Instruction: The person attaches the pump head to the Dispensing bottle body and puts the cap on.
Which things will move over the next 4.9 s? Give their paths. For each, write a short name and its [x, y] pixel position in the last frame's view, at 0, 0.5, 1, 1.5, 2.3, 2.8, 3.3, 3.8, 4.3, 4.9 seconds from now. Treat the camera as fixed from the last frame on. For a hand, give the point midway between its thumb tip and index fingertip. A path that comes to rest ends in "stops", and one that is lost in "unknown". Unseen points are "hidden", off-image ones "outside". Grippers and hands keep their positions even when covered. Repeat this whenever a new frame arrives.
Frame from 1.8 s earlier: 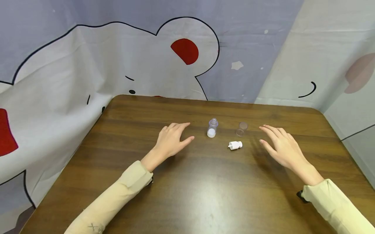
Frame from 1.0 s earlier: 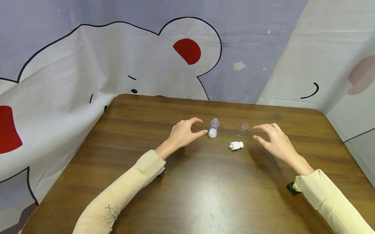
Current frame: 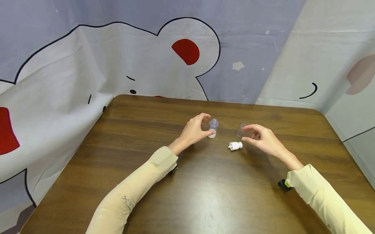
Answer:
small translucent bottle body: [213, 128] [213, 128] [213, 128] [213, 129] [212, 135] [213, 139] stops
white pump head: [236, 146] [236, 146] [236, 146] [236, 146] [236, 146] [235, 146] [235, 146] [236, 146] [236, 142] [233, 132]
left hand: [212, 124] [215, 124] [218, 125] [214, 126] [214, 133] [214, 137] stops
right hand: [241, 134] [237, 139] [236, 143] [234, 146] [233, 146] [233, 147] [234, 146] [234, 146] [234, 142] [231, 132]

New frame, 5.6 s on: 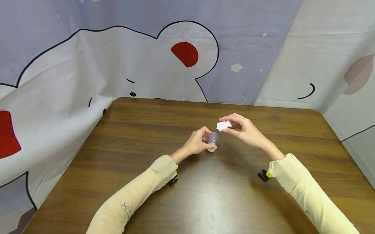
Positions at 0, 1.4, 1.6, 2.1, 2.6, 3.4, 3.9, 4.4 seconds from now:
white pump head: [224, 125] [215, 131] stops
right hand: [221, 126] [214, 131] [214, 133] [213, 133] [211, 133] [214, 128] [212, 133] [212, 133]

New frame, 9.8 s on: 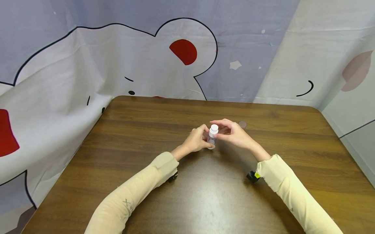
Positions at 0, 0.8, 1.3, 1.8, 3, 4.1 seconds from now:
right hand: [212, 130] [210, 131] [211, 131] [211, 130] [223, 125] [236, 123]

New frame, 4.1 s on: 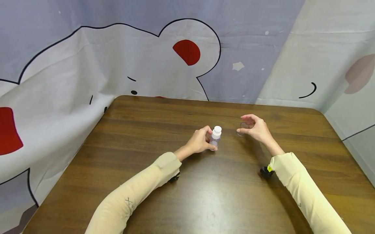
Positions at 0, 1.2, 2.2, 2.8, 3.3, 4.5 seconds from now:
clear plastic cap: [243, 129] [239, 124] [222, 121] [217, 129] stops
right hand: [238, 124] [235, 120] [218, 120] [214, 129] [213, 131] [213, 132]

